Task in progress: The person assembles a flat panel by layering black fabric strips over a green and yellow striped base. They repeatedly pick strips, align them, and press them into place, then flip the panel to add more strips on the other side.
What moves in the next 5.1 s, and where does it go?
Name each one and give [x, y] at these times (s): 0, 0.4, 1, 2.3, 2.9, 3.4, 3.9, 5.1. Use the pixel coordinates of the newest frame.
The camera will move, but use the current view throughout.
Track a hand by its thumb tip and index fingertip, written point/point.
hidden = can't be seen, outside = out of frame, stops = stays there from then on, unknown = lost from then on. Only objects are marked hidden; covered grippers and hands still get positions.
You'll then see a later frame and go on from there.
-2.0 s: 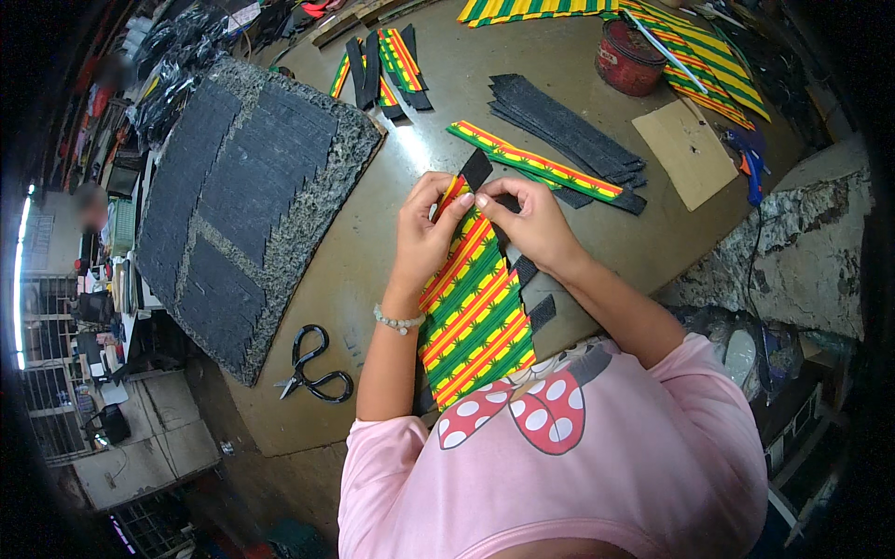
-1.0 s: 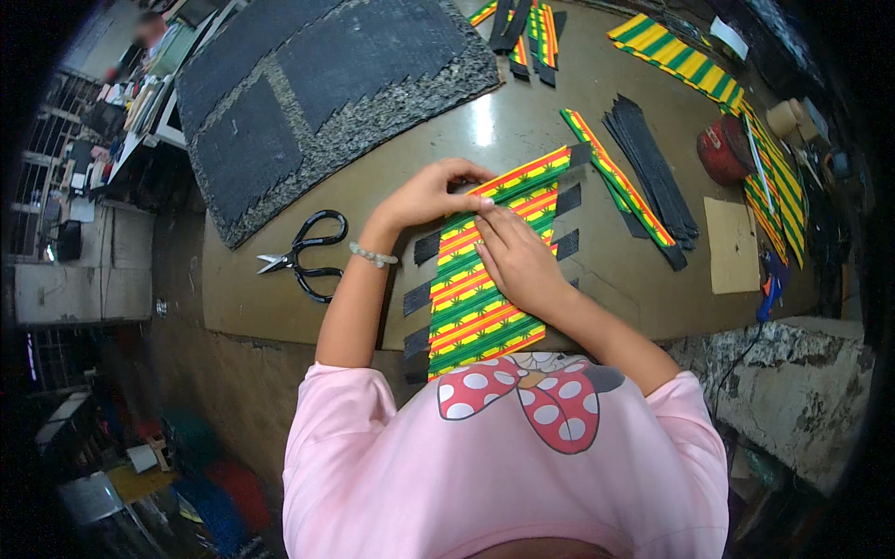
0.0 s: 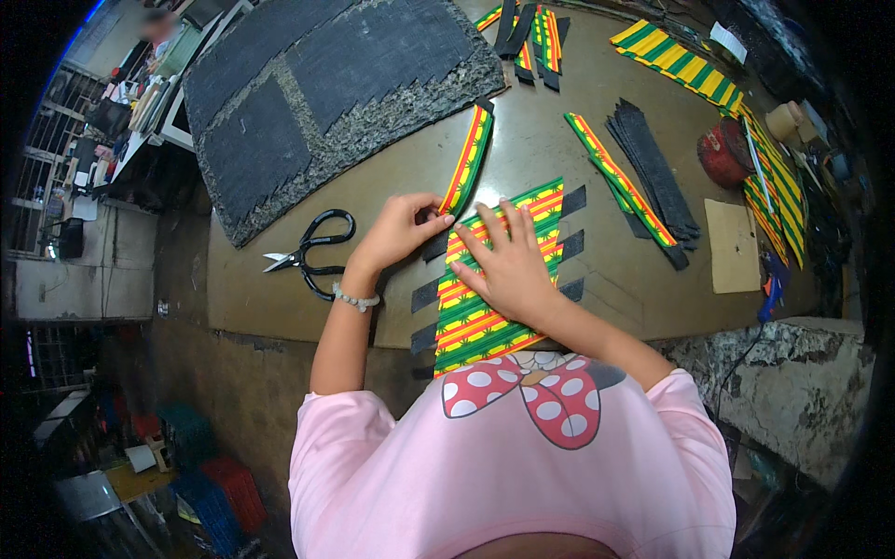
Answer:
patterned strip with black backing: [468, 161] [422, 138] [631, 169] [641, 185] stops
patterned strip with black backing: [515, 205] [515, 205] [515, 205] [502, 181] [514, 181] [519, 217] [509, 190] [698, 175]
left hand: [448, 224]/[440, 214] [417, 201]/[418, 193] [530, 187]/[519, 161] [519, 177]/[519, 167] [523, 187]/[524, 181] [476, 248]/[466, 241] [476, 225]/[468, 210] [525, 219]/[511, 185]
right hand: [454, 267]/[465, 220] [444, 272]/[463, 233] [623, 155]/[621, 148] [527, 181]/[524, 176] [533, 193]/[536, 187] [546, 180]/[548, 187] [478, 266]/[472, 237] [698, 169]/[692, 152]

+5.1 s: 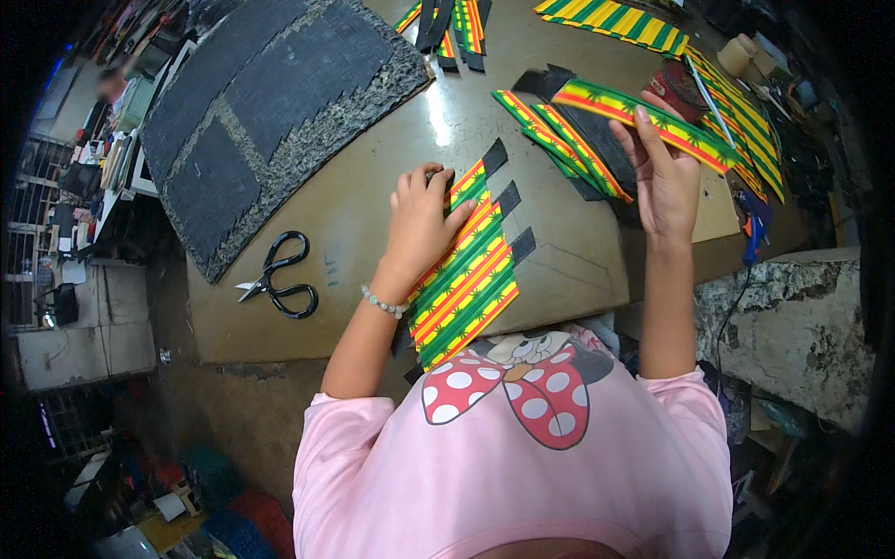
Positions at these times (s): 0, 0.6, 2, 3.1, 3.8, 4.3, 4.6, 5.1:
green, yellow and red striped panel: [461, 277] [449, 258] [478, 253] [472, 264] stops
patterned strip with black backing: [636, 122] [576, 164] stops
patterned strip with black backing: [463, 187] [426, 178] [386, 217] [286, 189] [301, 191] [392, 185] stops
left hand: [469, 205]/[450, 175] [446, 176]/[445, 165] [327, 219]/[335, 199] [328, 206]/[340, 198] [373, 204]/[379, 196] [449, 242]/[434, 225] [435, 227]/[430, 225] [431, 221]/[426, 214]
right hand: [634, 115]/[627, 99] [464, 170]/[456, 165] [510, 150]/[517, 141] [447, 259]/[433, 233] [417, 213]/[411, 200] [454, 225]/[453, 221] [459, 229]/[453, 218] [464, 234]/[450, 223]

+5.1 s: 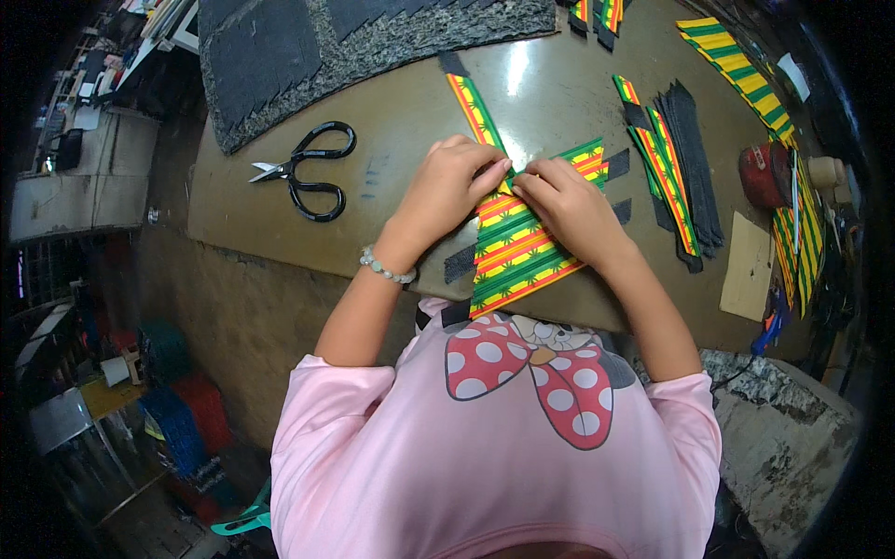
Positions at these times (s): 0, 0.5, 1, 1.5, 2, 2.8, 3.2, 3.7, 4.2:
patterned strip with black backing: [477, 116] [490, 119] [491, 121] [486, 122] [486, 121] [479, 177] [508, 207] [527, 185] [524, 178]
left hand: [505, 171]/[500, 161] [503, 184]/[504, 176] [499, 205]/[502, 181] [497, 234]/[488, 195] [495, 177]/[463, 161] [443, 107]/[448, 76] [507, 130]/[512, 92] [521, 107]/[528, 73] [528, 102]/[535, 70]
right hand: [532, 200]/[522, 182] [532, 211]/[524, 194] [526, 214]/[517, 195] [538, 205]/[507, 190] [527, 154]/[506, 137] [508, 105]/[500, 77] [562, 118]/[562, 70] [583, 182]/[579, 151] [577, 198]/[571, 161]

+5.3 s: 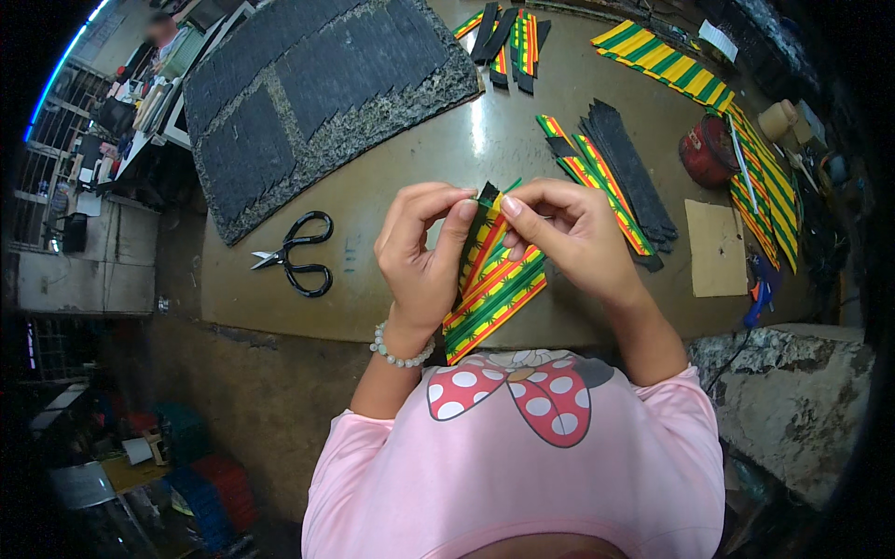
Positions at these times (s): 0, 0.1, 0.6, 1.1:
left hand: [470, 203]/[466, 192] [471, 208]/[467, 196] [468, 214]/[467, 191] [471, 232]/[471, 212]

